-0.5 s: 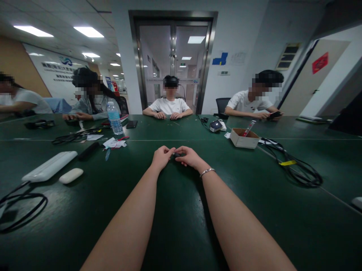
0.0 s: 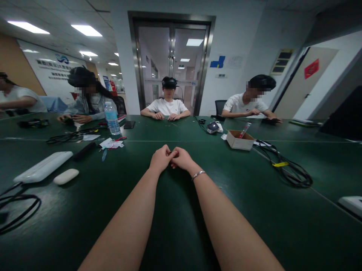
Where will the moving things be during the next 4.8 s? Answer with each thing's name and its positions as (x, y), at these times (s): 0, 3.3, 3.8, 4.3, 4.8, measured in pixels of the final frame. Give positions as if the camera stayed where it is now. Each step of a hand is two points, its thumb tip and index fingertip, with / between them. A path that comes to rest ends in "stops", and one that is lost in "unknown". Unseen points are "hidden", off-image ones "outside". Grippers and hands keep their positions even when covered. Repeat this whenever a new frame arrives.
left hand: (176, 151)/(170, 155) (171, 151)/(171, 149) (170, 147)/(167, 146) (167, 148)/(168, 147) (168, 149)/(168, 150)
right hand: (170, 160)/(172, 156) (219, 161)/(213, 149) (171, 148)/(171, 148) (175, 149)/(175, 145) (174, 150)/(175, 147)

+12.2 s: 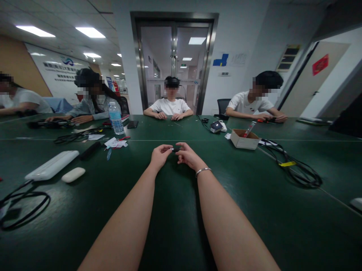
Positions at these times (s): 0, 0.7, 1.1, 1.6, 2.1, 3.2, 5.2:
small black gadget with silver metal tip: (176, 150) (176, 151) (175, 152) (175, 152) (175, 153) (176, 152) (279, 193)
right hand: (175, 149)/(177, 145) (176, 150)/(178, 146) (175, 150)/(176, 147) (175, 151)/(175, 146) (175, 151)/(175, 147) (174, 158)/(173, 148) (275, 196)/(259, 187)

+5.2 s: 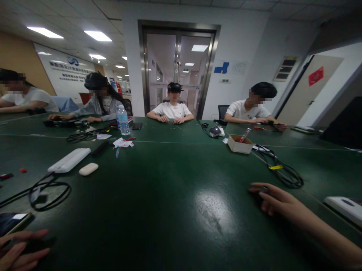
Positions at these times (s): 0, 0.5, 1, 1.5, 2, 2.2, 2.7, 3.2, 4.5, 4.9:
small black gadget with silver metal tip: (264, 190) (184, 154) (183, 156) (177, 157) stops
right hand: (261, 192)/(249, 185) (182, 158)/(181, 156) (180, 160)/(179, 157) (176, 161)/(175, 157) (181, 158)/(180, 154) stops

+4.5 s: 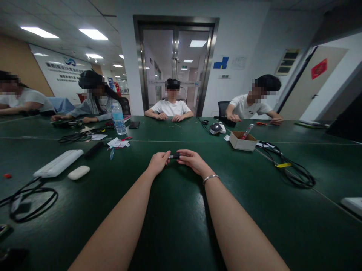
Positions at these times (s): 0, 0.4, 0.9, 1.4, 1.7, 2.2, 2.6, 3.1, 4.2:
left hand: (171, 151)/(169, 162) (173, 154)/(171, 160) (173, 154)/(173, 155) stops

